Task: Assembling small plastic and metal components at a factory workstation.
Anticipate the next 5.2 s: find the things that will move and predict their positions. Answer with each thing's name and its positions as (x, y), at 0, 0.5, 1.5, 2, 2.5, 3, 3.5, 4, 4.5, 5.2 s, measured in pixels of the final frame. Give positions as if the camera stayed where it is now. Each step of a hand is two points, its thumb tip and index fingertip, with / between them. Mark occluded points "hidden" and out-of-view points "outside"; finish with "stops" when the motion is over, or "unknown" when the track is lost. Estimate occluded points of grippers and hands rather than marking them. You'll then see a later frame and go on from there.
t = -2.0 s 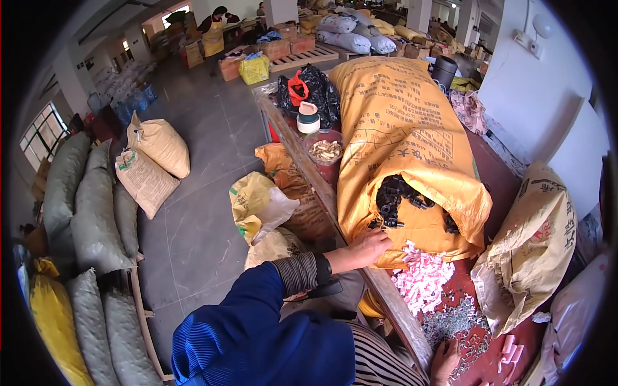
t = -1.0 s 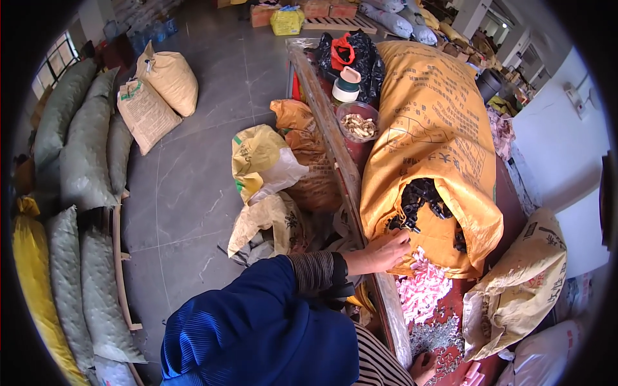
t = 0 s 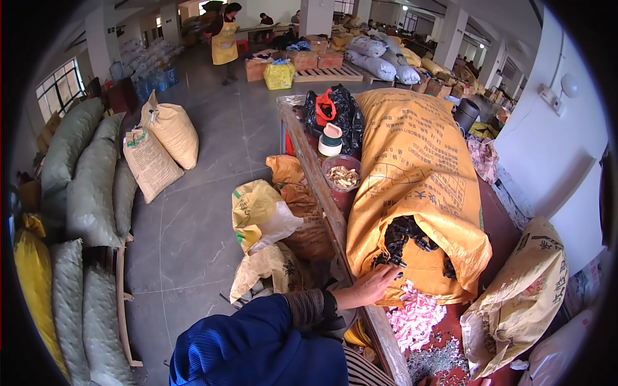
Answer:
black plastic valve body: (398, 275) (389, 270) (333, 176) (333, 175) (339, 196) (326, 172) (325, 167) (328, 171) (373, 274) (356, 226)
left hand: (387, 284)/(400, 268) (385, 280)/(393, 262) (343, 180)/(339, 175) (348, 179)/(343, 177) (353, 197)/(350, 197) (339, 173)/(337, 169) (336, 169)/(333, 164) (341, 170)/(341, 167) (382, 278)/(382, 273) (369, 225)/(368, 224)

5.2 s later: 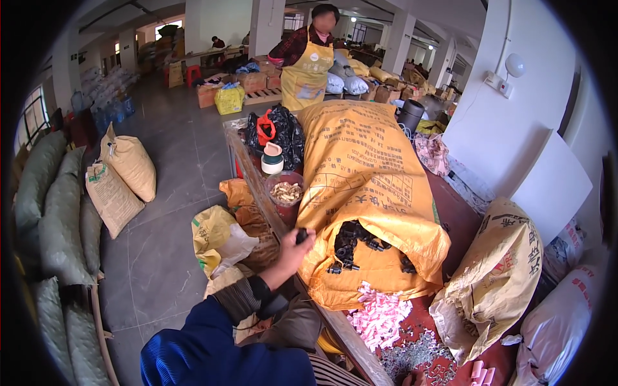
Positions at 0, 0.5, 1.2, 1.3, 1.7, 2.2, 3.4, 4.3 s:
black plastic valve body: (301, 236) (310, 244) (349, 289) (347, 289) (345, 292) (347, 292) (376, 349) (391, 353)
left hand: (313, 234)/(313, 233) (322, 244)/(322, 240) (352, 291)/(357, 283) (346, 293)/(352, 284) (342, 295)/(351, 281) (343, 293)/(350, 282) (374, 355)/(385, 349) (391, 360)/(395, 352)
right hand: (411, 375)/(412, 372) (410, 375)/(412, 372) (409, 376)/(411, 373) (410, 374)/(413, 371) (409, 376)/(411, 373) (408, 374)/(411, 371) (401, 374)/(404, 371) (401, 356)/(402, 354)

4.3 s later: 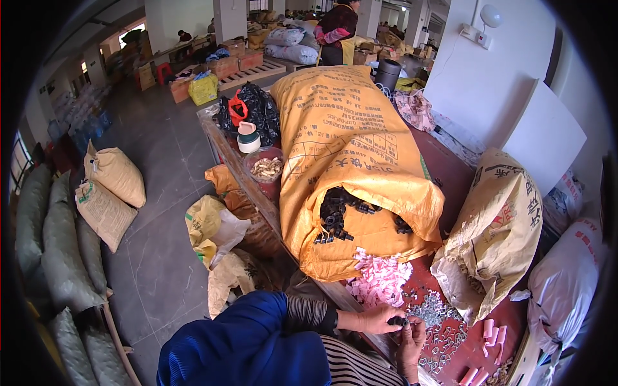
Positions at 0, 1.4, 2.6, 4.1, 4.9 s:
black plastic valve body: (397, 321) (394, 318) (394, 316) (396, 318) (396, 295)
left hand: (398, 329)/(402, 320) (397, 324)/(399, 314) (397, 325)/(397, 314) (396, 323)/(399, 326) (388, 291)/(396, 297)
right hand: (408, 324)/(408, 321) (403, 324)/(401, 327) (399, 328)/(398, 330) (392, 329)/(397, 327) (418, 335)/(420, 335)

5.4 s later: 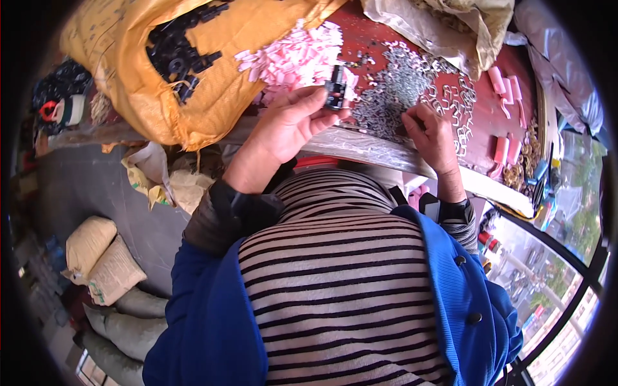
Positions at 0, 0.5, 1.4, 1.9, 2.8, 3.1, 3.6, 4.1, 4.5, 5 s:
black plastic valve body: (335, 90) (336, 92) (338, 96) (368, 104) (370, 112) (369, 112) (365, 117) (340, 105) (340, 110) hidden
right hand: (410, 116)/(412, 113) (439, 112)/(442, 102) (445, 102)/(444, 100) (382, 108)/(372, 108) (380, 118)/(384, 117) (375, 123)/(381, 120) (378, 123)/(381, 118) (427, 22)/(432, 12) (427, 21)/(433, 13) (430, 48)/(430, 51)

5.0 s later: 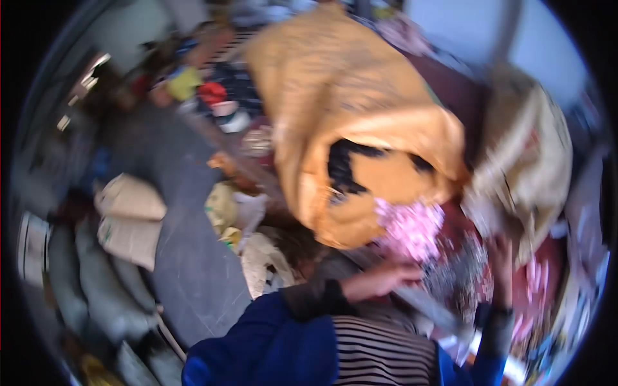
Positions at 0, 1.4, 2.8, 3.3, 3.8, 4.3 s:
black plastic valve body: hidden (426, 283) (415, 253) (420, 268) (420, 281) (433, 279)
small pink plastic tab: hidden hidden (426, 262) (429, 263) (420, 281) (430, 283)
beige rubber ring: hidden (428, 280) (415, 257) hidden hidden hidden
left hand: (421, 273)/(422, 278) (421, 279)/(427, 281) (411, 257)/(416, 254) (415, 265)/(422, 264) (421, 274)/(426, 278) (430, 274)/(433, 278)
right hand: (493, 244)/(492, 245) (433, 281)/(434, 282) (434, 262)/(430, 258) (424, 272)/(426, 266) (428, 289)/(437, 279) (510, 329)/(522, 321)

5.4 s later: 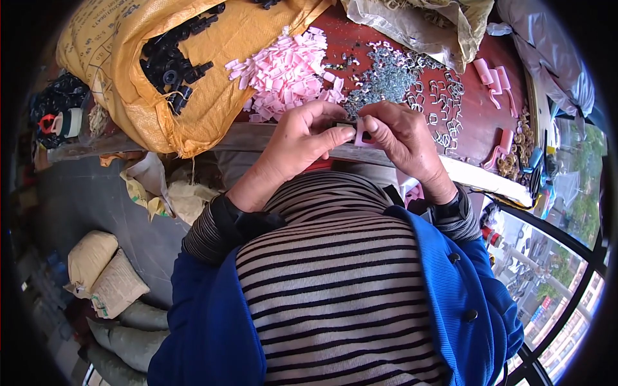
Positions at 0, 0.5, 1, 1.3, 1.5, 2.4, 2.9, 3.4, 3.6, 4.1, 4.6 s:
black plastic valve body: (347, 132) (356, 129) (368, 147) hidden hidden hidden hidden hidden hidden hidden hidden
pink plastic shell with lever: (362, 133) (365, 140) (381, 161) (379, 154) (387, 157) hidden hidden hidden hidden hidden hidden
black plastic valve body: hidden hidden hidden hidden hidden (188, 81) (170, 89) (227, 100) (341, 113) (369, 120) hidden
left hand: (351, 131)/(351, 121) (353, 129)/(355, 122) (362, 150)/(366, 123) (364, 149)/(365, 121) (370, 155)/(370, 127) (191, 87)/(186, 74) (165, 75)/(166, 59) (230, 75)/(235, 76) (358, 118)/(359, 111) (386, 125)/(383, 120) (375, 115)/(370, 118)
right hand: (369, 120)/(364, 117) (360, 126)/(355, 97) (361, 189)/(347, 125) (362, 173)/(363, 133) (378, 174)/(382, 141) (399, 137)/(399, 131) (399, 126)/(399, 120) (394, 126)/(391, 117) (388, 123)/(383, 113) (394, 120)/(388, 118) (387, 128)/(389, 120)

